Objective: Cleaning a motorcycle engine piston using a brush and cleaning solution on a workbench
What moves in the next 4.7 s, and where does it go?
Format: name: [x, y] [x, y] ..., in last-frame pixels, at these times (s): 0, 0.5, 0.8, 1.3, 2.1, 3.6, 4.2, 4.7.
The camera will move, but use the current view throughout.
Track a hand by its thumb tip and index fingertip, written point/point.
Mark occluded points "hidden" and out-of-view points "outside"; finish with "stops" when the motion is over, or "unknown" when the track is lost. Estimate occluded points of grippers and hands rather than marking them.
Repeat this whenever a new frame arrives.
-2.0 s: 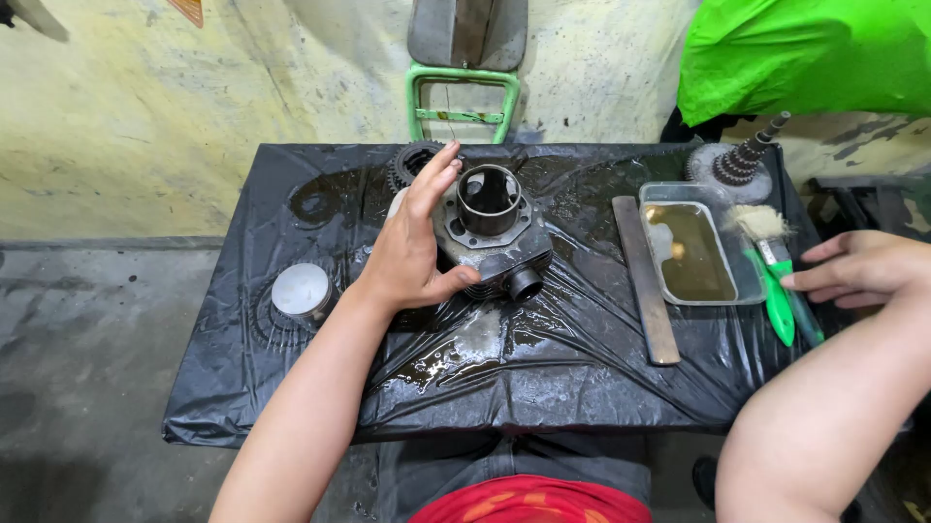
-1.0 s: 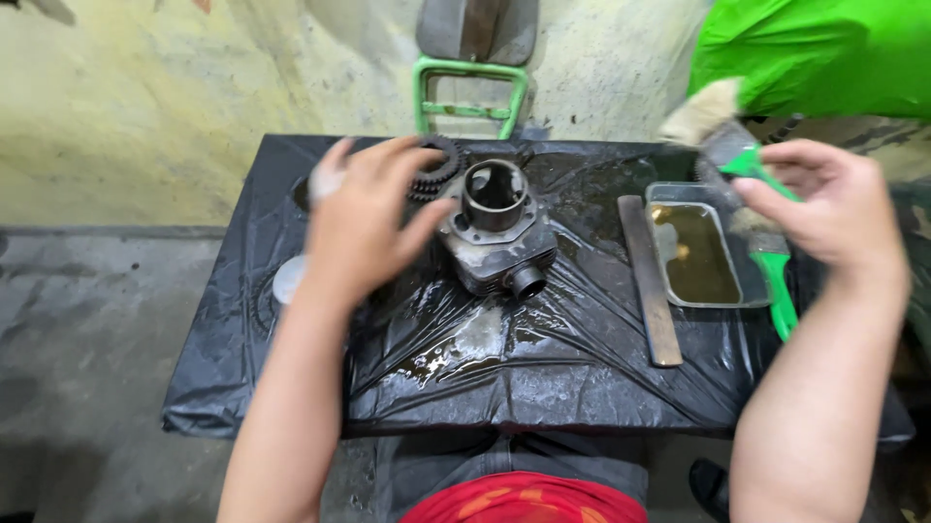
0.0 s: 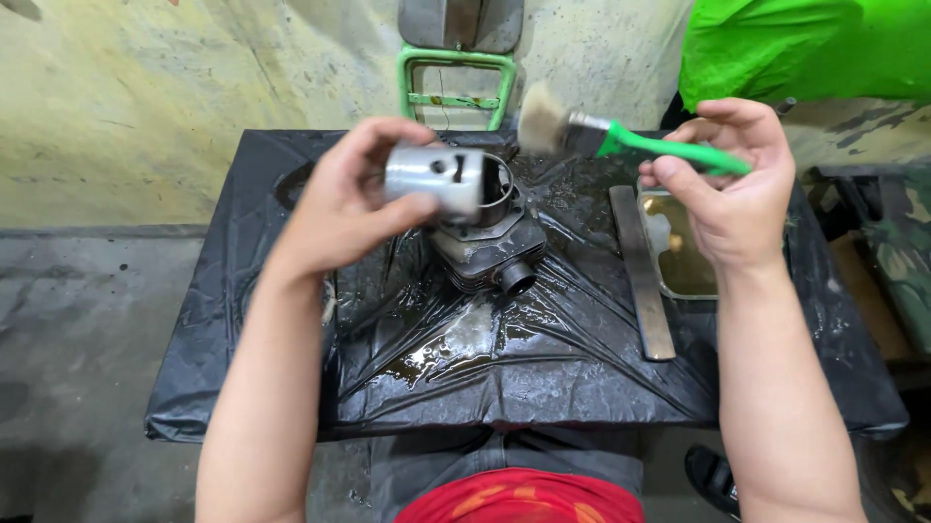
silver metal piston: [435, 180] [499, 144] [487, 166] [483, 181] [514, 203] [524, 202] [521, 204] [496, 213]
green-handled paintbrush: [618, 139] [698, 129] [625, 167] [604, 181] [643, 186] [653, 178] [645, 186] [634, 208]
left hand: [435, 205]/[428, 142] [483, 160]/[479, 98] [466, 167]/[488, 102] [446, 176]/[504, 127] [536, 267]/[517, 138] [494, 191]/[516, 160] [509, 211]/[527, 189] [504, 226]/[519, 188]
right hand: [658, 162]/[703, 115] [780, 127]/[766, 118] [704, 150]/[691, 148] [686, 165]/[679, 161] [716, 155]/[703, 154] [738, 152]/[731, 150] [729, 158]/[724, 153] [713, 173]/[715, 166]

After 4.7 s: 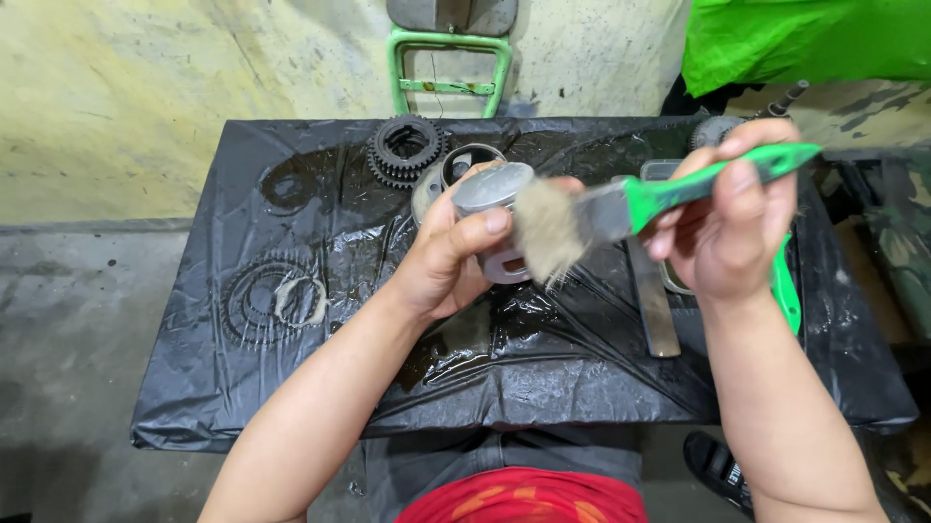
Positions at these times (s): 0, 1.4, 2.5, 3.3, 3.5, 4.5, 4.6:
silver metal piston: [498, 218] [504, 213] [530, 217] [521, 207] [525, 203] [517, 217] [523, 217]
green-handled paintbrush: [643, 202] [635, 181] [664, 181] [634, 215] [662, 176] [641, 196] [656, 193]
left hand: [504, 224]/[520, 182] [472, 172]/[540, 183] [505, 193]/[551, 187] [492, 205]/[548, 177] [503, 190]/[529, 151] [481, 196]/[540, 181] [488, 203]/[537, 170]
right hand: [730, 165]/[730, 156] [721, 150]/[707, 146] [755, 156]/[742, 144] [713, 169]/[710, 161] [751, 146]/[738, 139] [727, 161]/[719, 153] [746, 152]/[727, 148]

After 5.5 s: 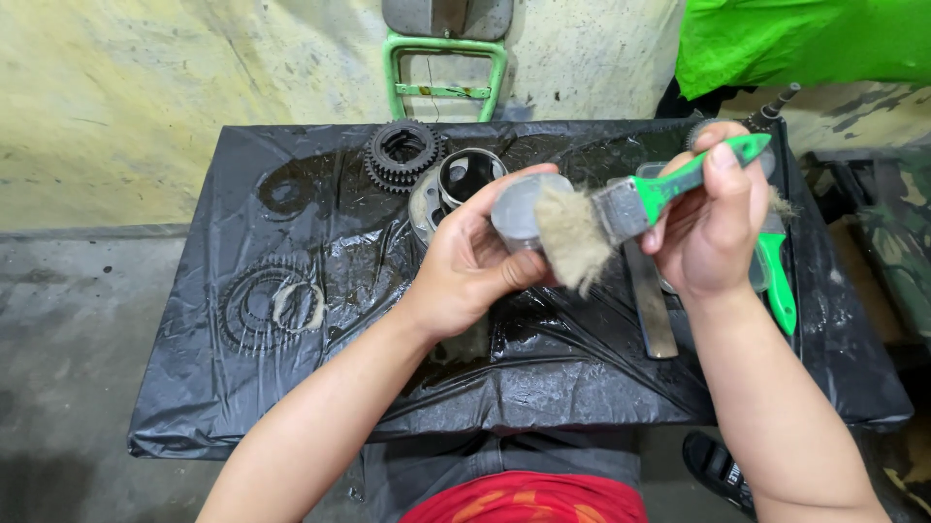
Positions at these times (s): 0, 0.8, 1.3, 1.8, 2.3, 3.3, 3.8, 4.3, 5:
silver metal piston: [528, 218] [527, 255] [517, 262] [519, 231] [520, 232] [521, 229] [529, 209] [530, 226] [530, 246]
green-handled paintbrush: [650, 196] [646, 204] [652, 214] [601, 242] [651, 193] [656, 201] [614, 232] [654, 197] [639, 193]
left hand: [546, 260]/[548, 173] [574, 301]/[551, 206] [507, 271]/[551, 215] [487, 210]/[537, 202] [474, 193]/[534, 171] [480, 209]/[533, 175] [494, 205]/[538, 170] [508, 223]/[541, 171] [576, 292]/[553, 200]
right hand: [717, 153]/[699, 150] [720, 159]/[714, 154] [715, 163]/[706, 157] [672, 194]/[676, 186] [738, 161]/[731, 151] [747, 168]/[736, 160] [692, 189]/[709, 182] [745, 171]/[739, 160] [702, 146]/[698, 149]

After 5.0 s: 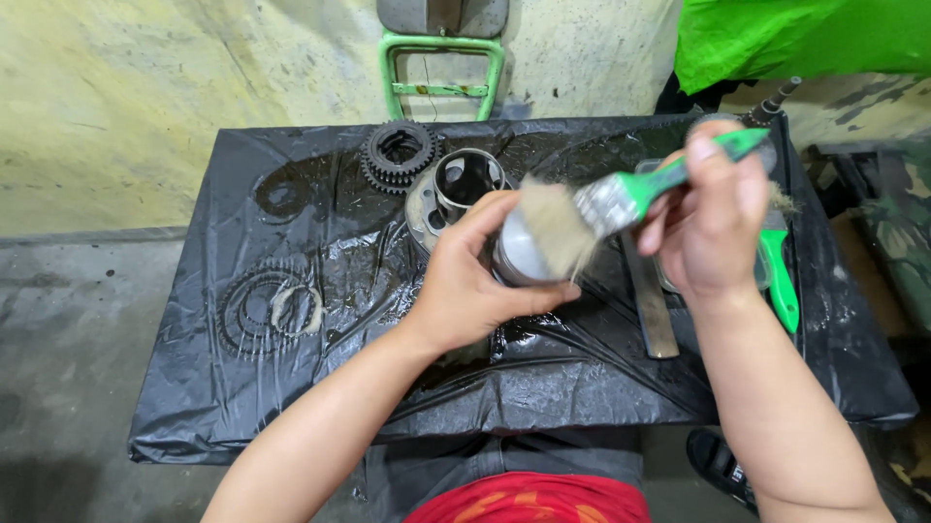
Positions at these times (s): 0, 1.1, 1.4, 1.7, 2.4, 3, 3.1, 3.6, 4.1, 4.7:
silver metal piston: [527, 247] [525, 209] [523, 223] [517, 220] [525, 213] [511, 230] [515, 221] [518, 226] [529, 214] [518, 233]
green-handled paintbrush: [637, 192] [616, 209] [626, 223] [610, 233] [625, 216] [629, 218] [615, 230] [658, 190] [619, 225] [645, 186]
left hand: [573, 293]/[549, 200] [481, 198]/[538, 170] [501, 237]/[528, 189] [499, 221]/[539, 181] [491, 216]/[538, 175] [479, 237]/[516, 201] [476, 236]/[514, 198] [481, 217]/[496, 174] [511, 230]/[533, 179] [495, 228]/[522, 174]
right hand: [700, 143]/[696, 146] [699, 166]/[692, 155] [705, 174]/[699, 163] [687, 183]/[691, 173] [708, 169]/[708, 162] [713, 172]/[710, 161] [695, 180]/[693, 173] [750, 153]/[737, 146] [705, 176]/[696, 163] [733, 151]/[724, 145]

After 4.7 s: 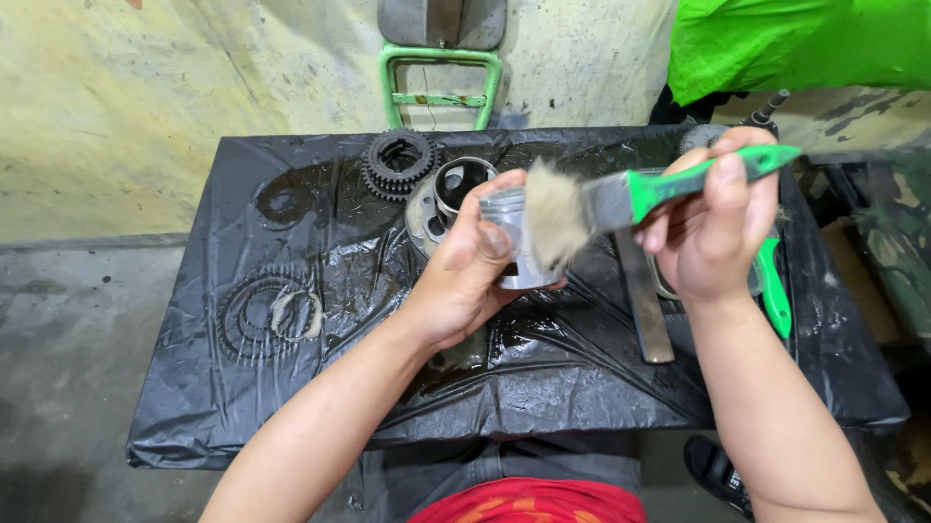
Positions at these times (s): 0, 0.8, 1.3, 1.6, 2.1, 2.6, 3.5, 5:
silver metal piston: [518, 238] [522, 217] [556, 280] [525, 264] [504, 225] [524, 235] [506, 236] [515, 231]
green-handled paintbrush: [642, 193] [636, 213] [638, 202] [643, 206] [625, 199] [643, 186] [585, 242] [629, 203]
left hand: [496, 234]/[522, 182] [516, 251]/[537, 176] [581, 327]/[574, 240] [564, 311]/[548, 225] [458, 200]/[504, 169] [501, 217]/[519, 160] [471, 205]/[535, 207] [487, 219]/[515, 175]
right hand: [726, 160]/[718, 154] [721, 176]/[713, 169] [693, 154]/[694, 161] [705, 153]/[705, 150] [708, 162]/[706, 146] [736, 156]/[726, 141] [667, 198]/[656, 184] [724, 167]/[711, 155]

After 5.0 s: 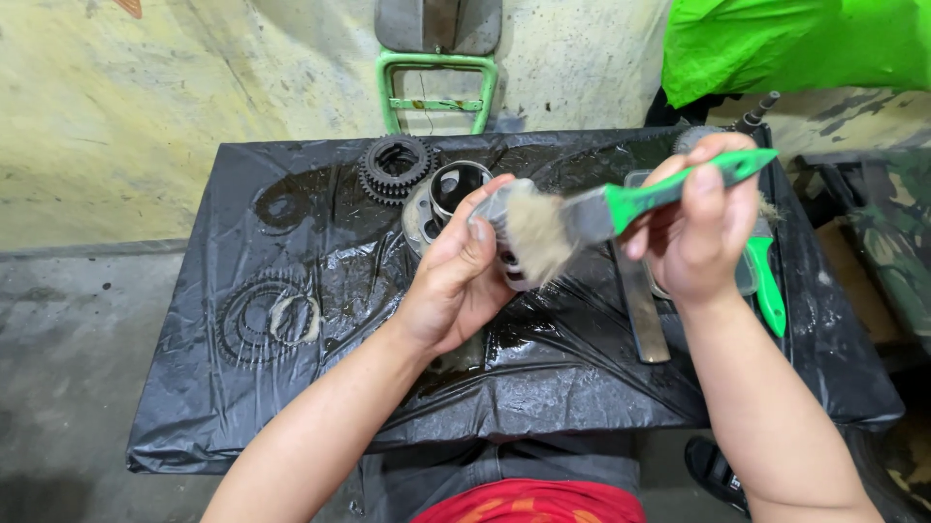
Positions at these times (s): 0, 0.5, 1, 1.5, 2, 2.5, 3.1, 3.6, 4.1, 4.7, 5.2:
silver metal piston: [511, 234] [517, 235] [497, 246] [512, 240] [524, 245] [522, 259] [504, 219] [519, 227] [503, 238] [506, 218] [515, 235]
green-handled paintbrush: [623, 205] [645, 195] [605, 219] [632, 187] [633, 222] [635, 198] [595, 219] [611, 228] [635, 195] [594, 224] [638, 189]
left hand: [483, 222]/[511, 179] [499, 247]/[529, 186] [478, 256]/[525, 199] [463, 211]/[516, 171] [558, 299]/[536, 190] [563, 308]/[541, 212] [444, 203]/[502, 172] [497, 242]/[522, 175] [468, 224]/[513, 182] [457, 201]/[516, 174] [470, 211]/[517, 177]
right hand: [714, 169]/[701, 157] [717, 156]/[708, 151] [681, 177]/[668, 163] [713, 157]/[698, 146] [688, 163]/[676, 153] [703, 151]/[697, 142] [677, 182]/[670, 168] [696, 185]/[683, 168] [722, 164]/[709, 148] [669, 183]/[657, 171] [720, 162]/[713, 156]

